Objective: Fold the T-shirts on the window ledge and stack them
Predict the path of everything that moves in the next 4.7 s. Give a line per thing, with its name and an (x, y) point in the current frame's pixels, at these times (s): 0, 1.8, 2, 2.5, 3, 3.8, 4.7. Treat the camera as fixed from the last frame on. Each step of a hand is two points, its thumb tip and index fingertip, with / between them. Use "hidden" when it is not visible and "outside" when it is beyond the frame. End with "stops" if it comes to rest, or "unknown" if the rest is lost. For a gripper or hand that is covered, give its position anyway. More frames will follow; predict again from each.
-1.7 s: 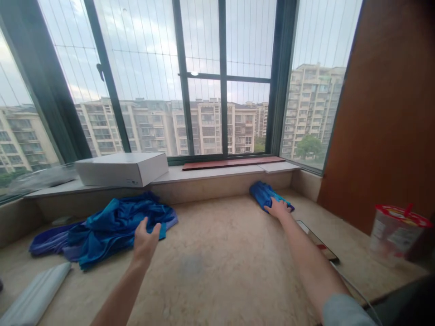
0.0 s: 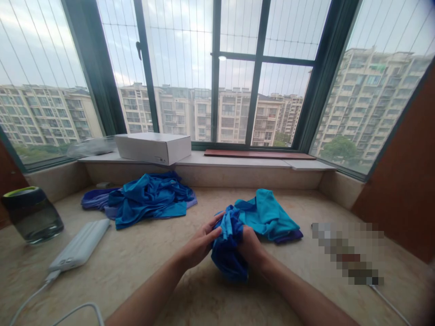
royal blue gradient T-shirt: (229, 243) (215, 240) (221, 236) (238, 247) (200, 239) (121, 196) (121, 196)
turquoise T-shirt with white markings: (268, 216) (268, 216) (268, 216) (268, 216) (268, 216) (240, 231) (241, 209)
left hand: (224, 229)/(229, 216) (204, 214)/(206, 214) (199, 215)/(204, 209) (215, 236)/(219, 213) (181, 179)/(178, 171) (233, 242)/(236, 231) (171, 161)/(175, 168)
right hand: (227, 237)/(225, 240) (232, 240)/(226, 227) (245, 224)/(240, 223) (263, 211)/(259, 204) (251, 227)/(248, 211) (234, 253)/(226, 227) (275, 176)/(265, 170)

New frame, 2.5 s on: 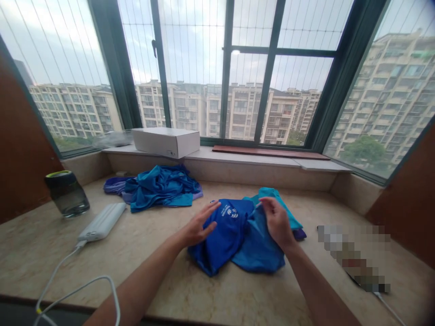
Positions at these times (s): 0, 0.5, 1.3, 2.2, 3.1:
royal blue gradient T-shirt: (232, 234) (195, 224) (131, 178) stops
turquoise T-shirt with white markings: (277, 204) (277, 204) (235, 220) (237, 199) (151, 180)
purple T-shirt with pink-striped sleeve: (299, 235) (299, 235) (299, 235) (299, 235) (270, 210)
left hand: (216, 225)/(222, 205) (187, 171)/(184, 163) (232, 232)/(237, 223) (176, 153)/(180, 160) (192, 181)/(186, 172)
right hand: (264, 206)/(260, 199) (252, 220)/(250, 206) (232, 242)/(227, 218) (276, 171)/(266, 165) (273, 212)/(270, 213)

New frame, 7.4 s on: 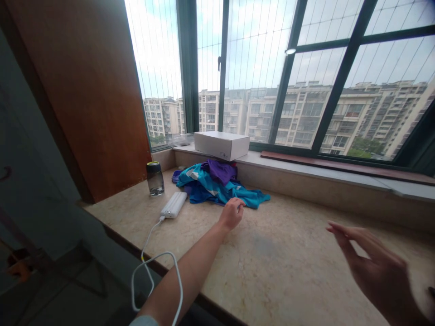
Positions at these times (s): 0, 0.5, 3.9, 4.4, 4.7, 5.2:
purple T-shirt with pink-striped sleeve: (222, 171) (222, 171) (284, 278) (277, 273) (279, 267) (277, 269)
left hand: (241, 206)/(246, 207) (225, 188)/(227, 178) (249, 195)/(251, 187) (253, 209)/(252, 201) (248, 206)/(248, 202) (244, 195)/(242, 194)
right hand: (341, 243)/(337, 234) (308, 240)/(301, 238) unknown

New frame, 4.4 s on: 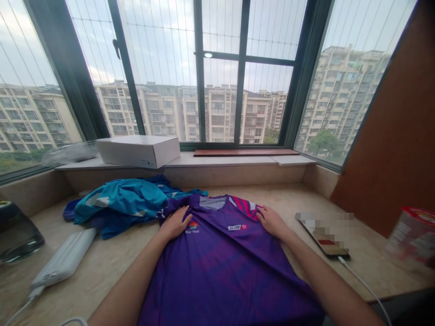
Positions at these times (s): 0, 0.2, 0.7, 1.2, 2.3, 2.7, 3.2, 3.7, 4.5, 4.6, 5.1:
purple T-shirt with pink-striped sleeve: (221, 267) (222, 260) (221, 263) (227, 266) (231, 274) (230, 274) (227, 272) (227, 270) (227, 271) (228, 272) (224, 259)
left hand: (191, 217)/(190, 208) (185, 216)/(187, 211) (178, 206)/(177, 206) (147, 205)/(148, 194) (193, 228)/(182, 215) (182, 220)/(182, 215) (164, 203)/(168, 207) (179, 203)/(189, 204) (196, 221)/(199, 215) (192, 215)/(196, 208) (188, 211)/(190, 207)
right hand: (258, 213)/(257, 209) (269, 212)/(267, 208) (273, 206)/(272, 205) (279, 205)/(282, 199) (278, 208)/(280, 205) (280, 209)/(280, 209) (286, 202)/(283, 206) (279, 200)/(273, 193) (251, 226)/(246, 220) (254, 217)/(249, 214) (250, 207)/(248, 201)

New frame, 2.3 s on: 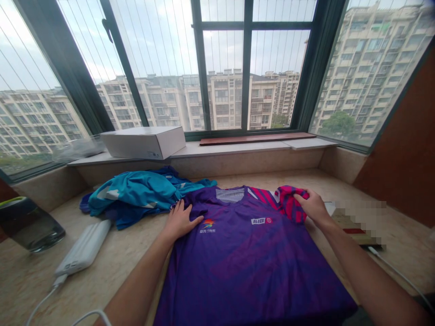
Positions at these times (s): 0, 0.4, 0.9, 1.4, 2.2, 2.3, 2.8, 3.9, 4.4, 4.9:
purple T-shirt with pink-striped sleeve: (245, 261) (244, 261) (241, 259) (241, 258) (240, 258) (242, 259) (237, 246) (234, 240) (235, 245) (235, 217)
left hand: (203, 217)/(190, 204) (191, 209)/(191, 205) (171, 193)/(175, 197) (186, 192)/(196, 193) (205, 210)/(208, 204) (201, 204)/(204, 197) (197, 201)/(198, 196) (184, 229)/(195, 220) (195, 196)/(200, 190) (187, 173)/(190, 173)
right hand: (293, 194)/(295, 191) (294, 195)/(295, 194) (302, 187)/(299, 192) (295, 185)/(287, 178) (264, 213)/(258, 208) (266, 204)/(261, 201) (262, 194)/(259, 188) (280, 230)/(279, 225) (268, 196)/(263, 191) (276, 171)/(273, 172)

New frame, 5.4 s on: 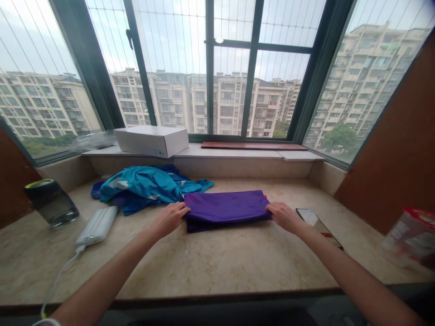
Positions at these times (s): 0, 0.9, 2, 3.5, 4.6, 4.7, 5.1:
purple T-shirt with pink-striped sleeve: (226, 209) (238, 213) (237, 235) (225, 244) (234, 253) (233, 243) (229, 226)
left hand: (182, 215)/(191, 212) (194, 233)/(207, 224) (197, 270)/(205, 248) (197, 251)/(206, 242) unknown
right hand: (274, 214)/(267, 214) (287, 207)/(281, 208) (286, 212)/(280, 211) (235, 226)/(234, 214) (276, 302)/(260, 294) (272, 276)/(261, 271) (238, 207)/(237, 199)

